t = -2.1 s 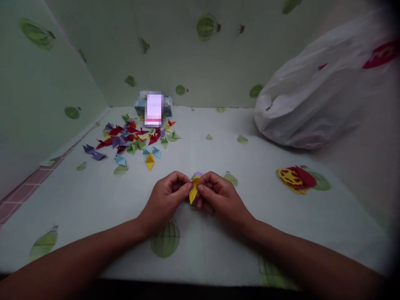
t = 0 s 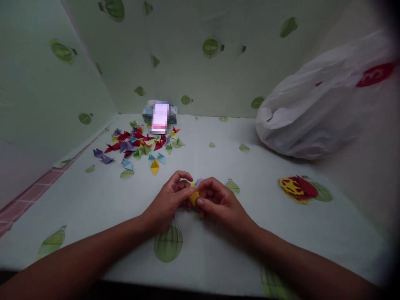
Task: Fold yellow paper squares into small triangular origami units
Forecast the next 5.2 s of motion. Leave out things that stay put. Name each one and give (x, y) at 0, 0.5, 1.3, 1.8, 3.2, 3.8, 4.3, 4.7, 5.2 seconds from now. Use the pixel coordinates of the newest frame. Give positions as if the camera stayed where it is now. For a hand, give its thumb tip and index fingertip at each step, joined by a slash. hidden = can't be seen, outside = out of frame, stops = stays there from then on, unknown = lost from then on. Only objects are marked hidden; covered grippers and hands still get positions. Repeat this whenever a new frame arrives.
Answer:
folded yellow origami paper: (194, 197) (200, 190) (199, 191) (201, 194) (204, 192) (205, 191) (202, 197) (199, 192) (199, 192)
left hand: (196, 187)/(192, 183) (202, 195)/(196, 190) (195, 189)/(196, 188) (202, 195)/(197, 186) (203, 192)/(200, 201) (203, 195)/(199, 203) (201, 192)/(199, 200) (195, 184)/(194, 194) (196, 187)/(198, 195)
right hand: (196, 199)/(200, 194) (198, 194)/(206, 194) (202, 197)/(202, 197) (205, 186)/(207, 191) (210, 182)/(211, 190) (210, 182)/(213, 191) (206, 184)/(210, 193) (202, 189)/(206, 196) (202, 189)/(207, 197)

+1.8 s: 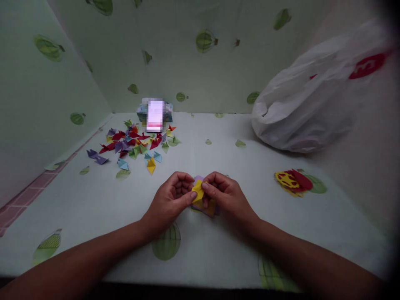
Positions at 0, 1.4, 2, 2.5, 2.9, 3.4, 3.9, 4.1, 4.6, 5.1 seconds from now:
left hand: (198, 192)/(193, 183) (199, 190)/(197, 199) (200, 192)/(196, 200) (198, 189)/(196, 198) (192, 182)/(190, 192) (192, 184)/(194, 193) (195, 186)/(192, 196) (195, 186)/(192, 198) stops
right hand: (201, 183)/(204, 188) (206, 179)/(208, 187) (206, 179)/(209, 187) (202, 181)/(207, 190) (198, 186)/(202, 193) (199, 186)/(203, 194) (199, 190)/(203, 196) (198, 192)/(204, 200) (198, 185)/(202, 198) (197, 185)/(204, 198)

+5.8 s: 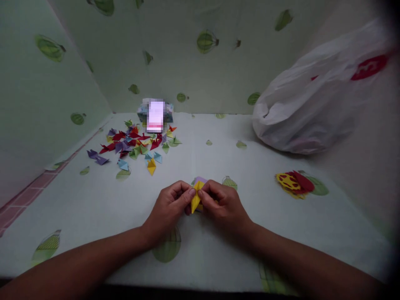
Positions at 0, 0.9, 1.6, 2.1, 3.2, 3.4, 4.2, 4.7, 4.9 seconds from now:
left hand: (197, 189)/(195, 201) (196, 190)/(194, 200) (198, 190)/(196, 200) (199, 191)/(197, 201) (199, 192)/(197, 202) (199, 192)/(198, 202) (200, 193)/(199, 203) (204, 198)/(202, 206) (205, 203)/(202, 206)
right hand: (199, 192)/(205, 203) (197, 189)/(201, 201) (198, 191)/(202, 202) (199, 189)/(201, 198) (197, 189)/(200, 194) (198, 190)/(200, 194) (198, 189)/(204, 197) stops

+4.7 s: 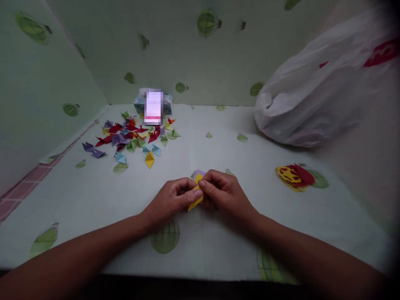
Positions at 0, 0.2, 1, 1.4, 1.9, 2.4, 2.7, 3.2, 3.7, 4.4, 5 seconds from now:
folded yellow origami paper: (197, 193) (198, 187) (200, 186) (199, 188) (195, 186) (193, 183) (193, 183) (193, 185) (195, 186) (199, 187) (198, 185)
left hand: (203, 191)/(201, 199) (204, 196)/(201, 199) (204, 190)/(196, 198) (204, 192)/(197, 201) (195, 180)/(191, 190) (193, 178)/(189, 188) (193, 178)/(188, 188) (194, 180)/(189, 189) (199, 184)/(192, 190) (203, 194)/(198, 200) (202, 190)/(198, 195)
right hand: (198, 182)/(204, 193) (199, 180)/(206, 190) (203, 175)/(209, 188) (200, 182)/(205, 194) (199, 176)/(201, 188) (197, 181)/(201, 191) (196, 181)/(201, 191) (195, 183)/(203, 193) (196, 186)/(205, 194) (197, 181)/(204, 192) (199, 178)/(205, 191)

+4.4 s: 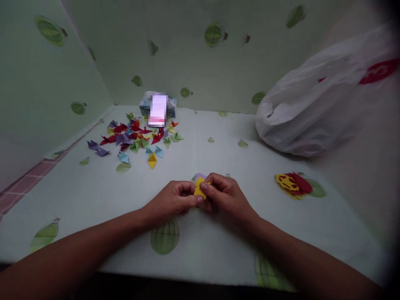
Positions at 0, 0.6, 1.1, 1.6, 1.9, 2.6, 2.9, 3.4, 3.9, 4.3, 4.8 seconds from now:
folded yellow origami paper: (201, 189) (200, 187) (200, 187) (203, 181) (203, 187) (197, 185) stops
left hand: (205, 197)/(200, 203) (204, 193)/(200, 197) (201, 185)/(192, 195) (194, 177)/(188, 189) (198, 190)/(203, 190) (200, 184)/(192, 188) (200, 185)/(192, 179) (199, 186)/(191, 183) (197, 186)/(190, 184) (196, 184)/(192, 183) (195, 183)/(192, 180)
right hand: (199, 183)/(206, 195) (202, 181)/(207, 193) (204, 178)/(206, 190) (211, 170)/(214, 184) (207, 175)/(213, 193) (200, 182)/(205, 183) (198, 185)/(203, 182) (199, 185)/(204, 185) (200, 186)/(203, 187) (200, 188)/(201, 189) (204, 183)/(199, 186)

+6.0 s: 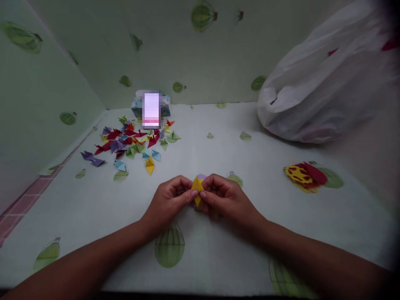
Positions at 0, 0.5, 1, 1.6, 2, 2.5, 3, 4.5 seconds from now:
folded yellow origami paper: (198, 192) (200, 198) (200, 204) (200, 199) (200, 197) (199, 200) (199, 201) (198, 191)
left hand: (200, 192)/(196, 189) (205, 199)/(201, 203) (206, 204)/(199, 210) (204, 197)/(201, 204) (202, 194)/(201, 204) (204, 197)/(199, 206) (202, 196)/(195, 204) (201, 193)/(199, 193)
right hand: (197, 192)/(206, 194) (200, 191)/(207, 195) (197, 193)/(208, 200) (200, 190)/(204, 195) (205, 187)/(205, 195) (204, 192)/(205, 193) (204, 193)/(204, 194) (201, 191)/(211, 198)

